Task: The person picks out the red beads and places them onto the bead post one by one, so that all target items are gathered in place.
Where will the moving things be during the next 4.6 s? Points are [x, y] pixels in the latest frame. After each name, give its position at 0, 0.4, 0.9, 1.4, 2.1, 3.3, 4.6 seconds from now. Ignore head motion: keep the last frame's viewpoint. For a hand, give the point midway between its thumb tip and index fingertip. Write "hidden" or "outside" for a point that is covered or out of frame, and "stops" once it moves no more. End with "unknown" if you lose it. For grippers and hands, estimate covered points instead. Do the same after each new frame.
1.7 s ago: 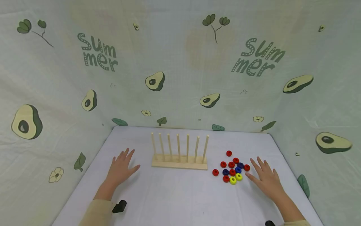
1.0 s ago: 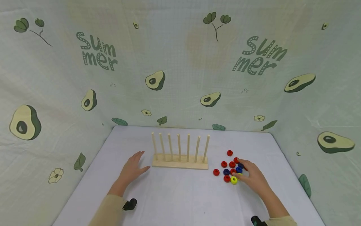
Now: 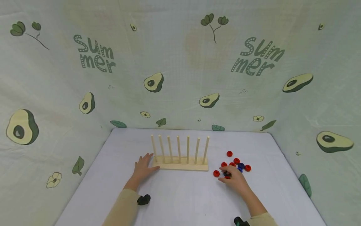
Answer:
red bead: [217, 174] [217, 174] [217, 174] [216, 173] [216, 174] [197, 160] [182, 140]
right hand: [222, 176] [218, 176] [218, 176] [218, 177] [218, 176] [197, 164] [182, 143]

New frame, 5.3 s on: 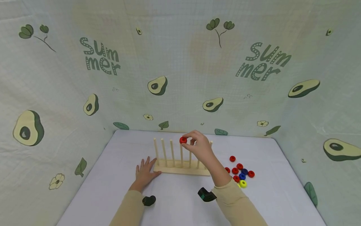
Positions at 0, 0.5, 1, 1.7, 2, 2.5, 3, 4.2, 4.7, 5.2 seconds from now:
red bead: [183, 140] [182, 139] [182, 139] [181, 138] [181, 139] [181, 140] [181, 141] [181, 142] [181, 143] [183, 166]

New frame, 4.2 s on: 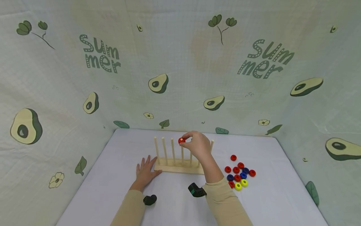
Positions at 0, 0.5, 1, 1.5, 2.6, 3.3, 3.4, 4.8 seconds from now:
red bead: [182, 141] [182, 142] [183, 165] stops
right hand: [182, 143] [182, 144] [183, 144] [185, 145] [207, 155] [222, 163] [224, 165] [234, 184]

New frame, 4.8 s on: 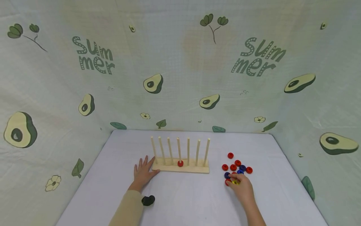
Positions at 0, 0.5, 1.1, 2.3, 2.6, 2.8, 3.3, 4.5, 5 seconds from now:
red bead: [228, 182] [228, 182] [229, 182] [228, 182] [229, 182] [227, 181] [217, 178] [200, 163] [193, 154]
right hand: [231, 182] [230, 184] [230, 185] [229, 184] [230, 184] [228, 183] [217, 180] [199, 165] [193, 156]

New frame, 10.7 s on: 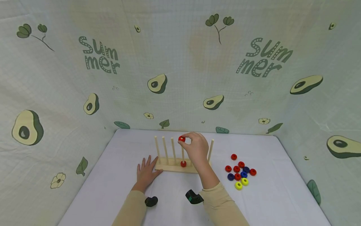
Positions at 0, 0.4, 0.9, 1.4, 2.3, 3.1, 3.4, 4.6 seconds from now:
red bead: [182, 139] [182, 140] [182, 140] [182, 140] [184, 162] stops
right hand: [181, 140] [181, 140] [181, 140] [181, 141] [183, 140] [188, 143] [194, 147] [223, 161]

